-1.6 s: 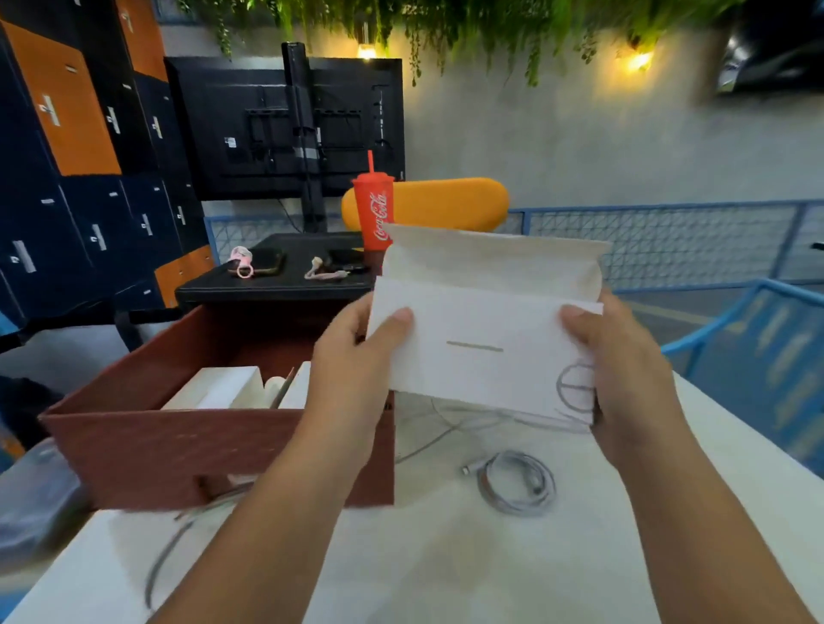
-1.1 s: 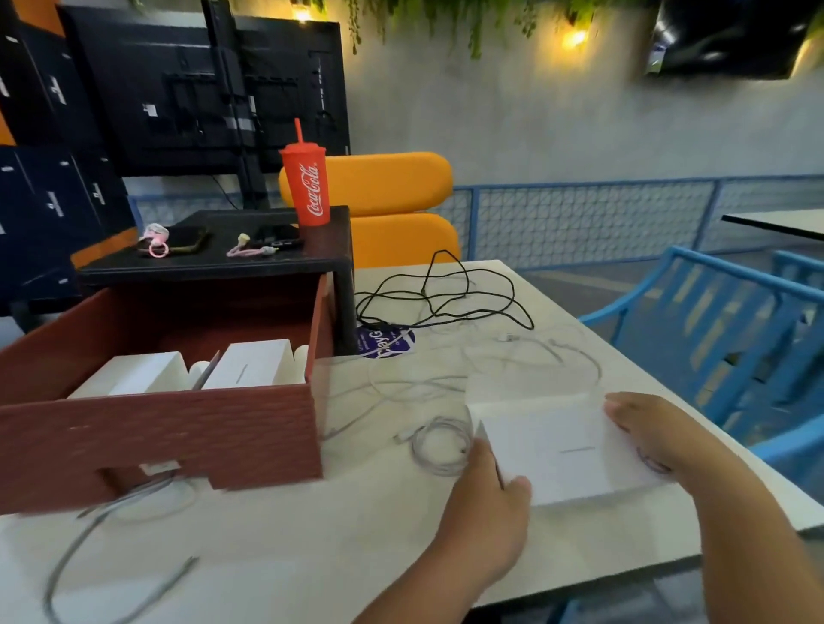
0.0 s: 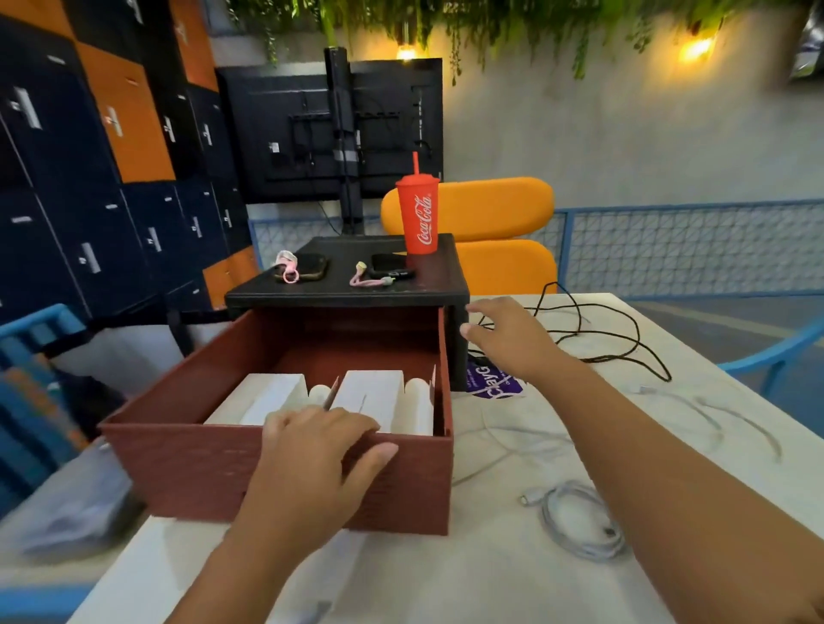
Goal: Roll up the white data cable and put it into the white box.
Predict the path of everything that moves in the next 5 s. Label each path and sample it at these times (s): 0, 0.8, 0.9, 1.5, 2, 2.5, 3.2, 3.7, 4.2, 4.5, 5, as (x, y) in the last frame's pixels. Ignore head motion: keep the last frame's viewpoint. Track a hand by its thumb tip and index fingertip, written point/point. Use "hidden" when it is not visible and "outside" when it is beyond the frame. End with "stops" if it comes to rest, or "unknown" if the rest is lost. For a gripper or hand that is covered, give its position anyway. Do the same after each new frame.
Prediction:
white cardboard box: hidden hidden hidden hidden hidden (691, 569) (786, 585) (577, 515) (433, 484) (451, 501) (448, 497)
red-brown plastic drawer: (283, 444) (300, 418) (306, 408) (328, 370) (336, 353) (339, 359) stops
coiled white data cable: (579, 520) (579, 520) (579, 520) (579, 520) (579, 520) (579, 520) (579, 520) (576, 516) (572, 513) (574, 512) (600, 497)
left hand: (398, 439)/(390, 440) (390, 399)/(372, 421) (391, 382)/(374, 405) (409, 341)/(395, 354) (410, 340)/(400, 330) (469, 401)/(452, 343) (586, 545)/(568, 479) (527, 583)/(487, 449) (385, 539)/(344, 441) (408, 562)/(367, 458) (400, 555)/(367, 459)
right hand: (461, 321)/(463, 305) (435, 289)/(432, 278) (435, 289)/(432, 278) (439, 291)/(433, 281) (433, 300)/(433, 277) (548, 372)/(539, 358) (653, 483)/(688, 530) (493, 460)/(508, 490) (587, 546)/(569, 514) (581, 551)/(587, 549) (628, 538)/(631, 554)

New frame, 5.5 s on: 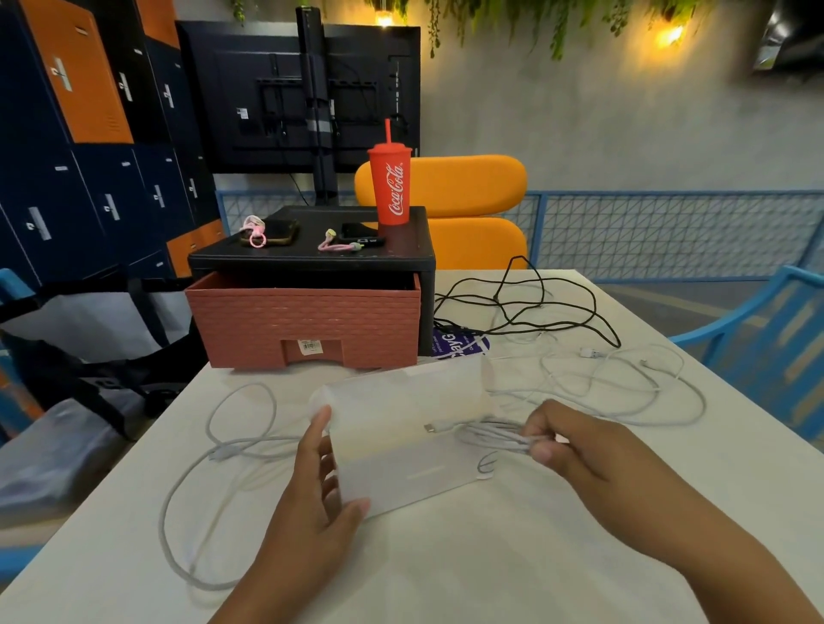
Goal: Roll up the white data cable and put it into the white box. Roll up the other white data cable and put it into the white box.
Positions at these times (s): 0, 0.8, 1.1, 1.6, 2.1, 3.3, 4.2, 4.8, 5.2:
white cardboard box: (409, 444) (413, 452) (411, 454) (422, 454) (334, 322) (253, 358) stops
coiled white data cable: (496, 435) (447, 446) (457, 441) (472, 433) hidden hidden hidden hidden hidden
long white data cable: (247, 427) (247, 427) (247, 427) (247, 427) (247, 427) (263, 436) (264, 471) (346, 495) (386, 453)
left hand: (369, 497)/(336, 407) (374, 510)/(347, 410) (369, 503)/(348, 411) (359, 492)/(348, 404) (297, 337)/(259, 269) (218, 363)/(204, 343) (260, 503)/(242, 437) (345, 569)/(313, 455) (296, 457)/(293, 474)
right hand: (526, 428)/(528, 440) (435, 423)/(447, 433) (449, 417)/(449, 429) (474, 458)/(475, 408) (398, 334)/(401, 301) (338, 395)/(333, 390) (352, 520)/(340, 449) (387, 496)/(379, 470) (502, 430)/(481, 420)

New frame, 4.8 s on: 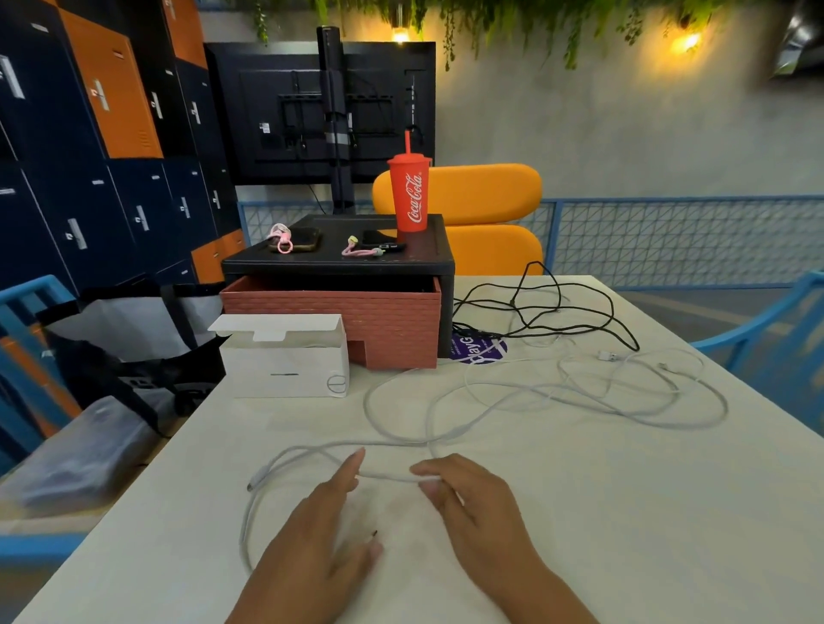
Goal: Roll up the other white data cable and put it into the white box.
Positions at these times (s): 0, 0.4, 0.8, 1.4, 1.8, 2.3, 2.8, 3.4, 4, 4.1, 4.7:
long white data cable: (380, 475) (413, 439) (403, 327) (446, 206) (438, 220) (311, 223) (424, 248) (439, 246) (408, 310) (393, 335) (394, 339)
left hand: (376, 549)/(345, 442) (324, 449)/(322, 464) (285, 330)/(297, 368) (424, 336)/(426, 364) (420, 315)/(410, 329) (319, 272)/(311, 282) (390, 348)/(392, 344) (382, 318)/(402, 311) (342, 327)/(351, 340) (345, 328)/(362, 332) (358, 314)/(376, 316)
right hand: (414, 483)/(405, 460) (522, 425)/(503, 414) (524, 383)/(521, 400) (474, 219)/(459, 244) (441, 371)/(434, 362) (559, 328)/(586, 343) (620, 241)/(620, 223) (473, 321)/(456, 328) (506, 318)/(495, 330) (485, 387)/(483, 401) (433, 373)/(429, 379)

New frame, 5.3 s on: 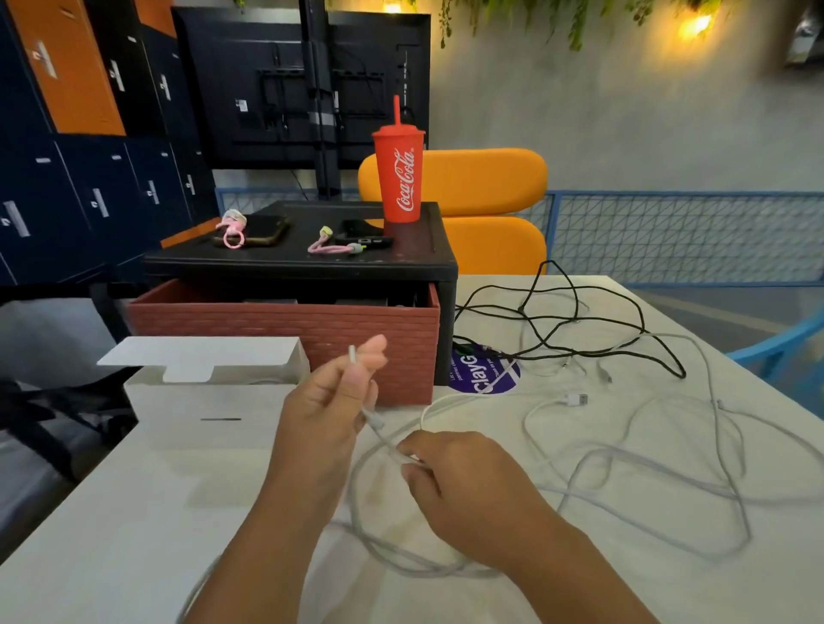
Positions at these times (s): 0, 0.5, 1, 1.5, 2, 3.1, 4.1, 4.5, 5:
long white data cable: (371, 412) (394, 400) (445, 425) (446, 432) (446, 431) (457, 425) (395, 392) (366, 382) (396, 391)
left hand: (360, 364)/(392, 352) (416, 390)/(441, 389) (439, 403)/(441, 432) (430, 388)/(459, 434) (442, 388)/(464, 450) (445, 428)/(450, 441) (370, 374)/(411, 350) (343, 357)/(355, 327) (448, 417)/(446, 404)
right hand: (401, 445)/(387, 425) (415, 445)/(406, 445) (454, 388)/(430, 391) (466, 383)/(465, 427) (467, 382)/(469, 426) (481, 373)/(470, 411) (459, 396)/(450, 416) (418, 430)/(404, 418) (437, 422)/(427, 425)

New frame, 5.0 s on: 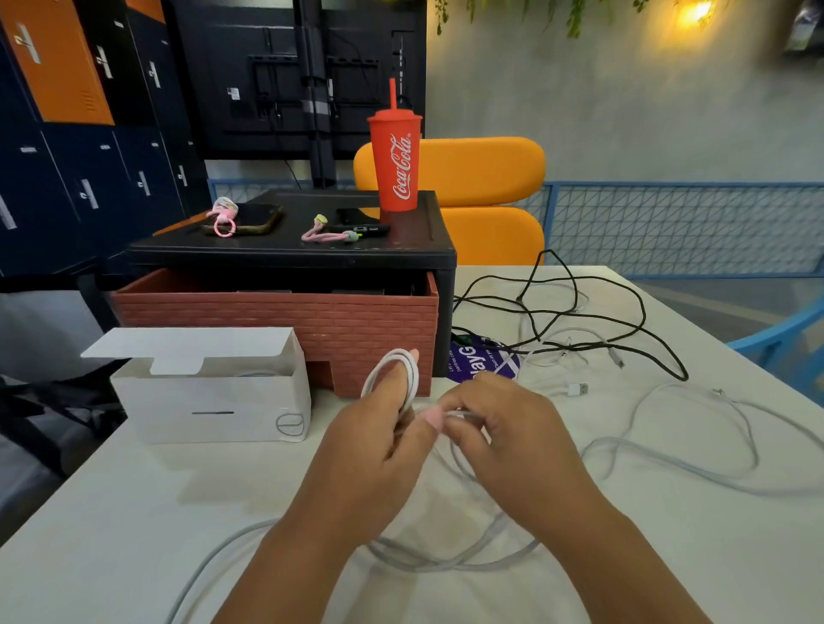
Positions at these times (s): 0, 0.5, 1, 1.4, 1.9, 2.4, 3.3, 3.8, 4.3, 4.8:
long white data cable: (394, 382) (414, 392) (394, 384) (428, 412) (418, 407) (397, 396) (389, 399) (391, 398) (425, 426) (378, 389)
left hand: (449, 408)/(446, 395) (423, 384)/(456, 404) (381, 364)/(420, 377) (421, 391)/(461, 413) (419, 380)/(446, 406) (375, 359)/(422, 382) (367, 360)/(415, 383) (377, 372)/(416, 386) (411, 389)/(456, 416) (343, 340)/(389, 367)
right hand: (436, 414)/(426, 417) (501, 355)/(501, 353) (529, 351)/(523, 336) (627, 318)/(633, 283) (538, 379)/(519, 372) (635, 330)/(616, 321) (629, 323)/(613, 307) (650, 310)/(640, 311) unknown

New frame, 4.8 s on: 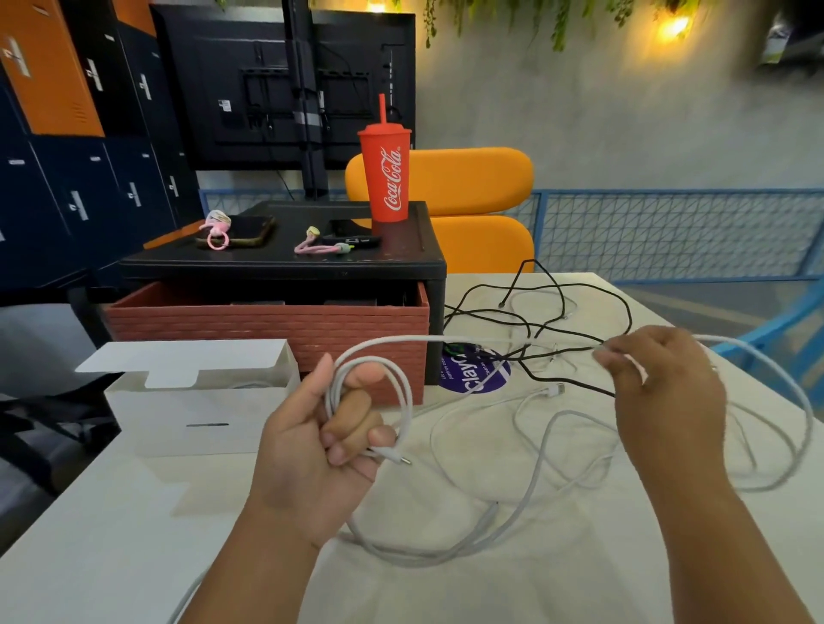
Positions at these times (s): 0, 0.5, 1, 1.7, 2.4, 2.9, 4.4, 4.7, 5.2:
long white data cable: (371, 399) (326, 385) (401, 404) (447, 442) (379, 396) (354, 376) (451, 445) (444, 405) (400, 407)
left hand: (335, 352)/(380, 378) (291, 355)/(329, 337) (439, 417)/(441, 412) (426, 393)/(459, 443) (344, 358)/(360, 390) (303, 347)/(322, 369) (430, 403)/(444, 442) (421, 375)/(440, 406) (366, 369)/(378, 411)
right hand: (603, 354)/(600, 353) (496, 469)/(515, 484) (470, 459)/(476, 496) (450, 408)/(449, 431) (518, 358)/(518, 380) (595, 318)/(589, 341) (439, 411)/(438, 444) (469, 367)/(472, 418) (474, 384)/(459, 387)

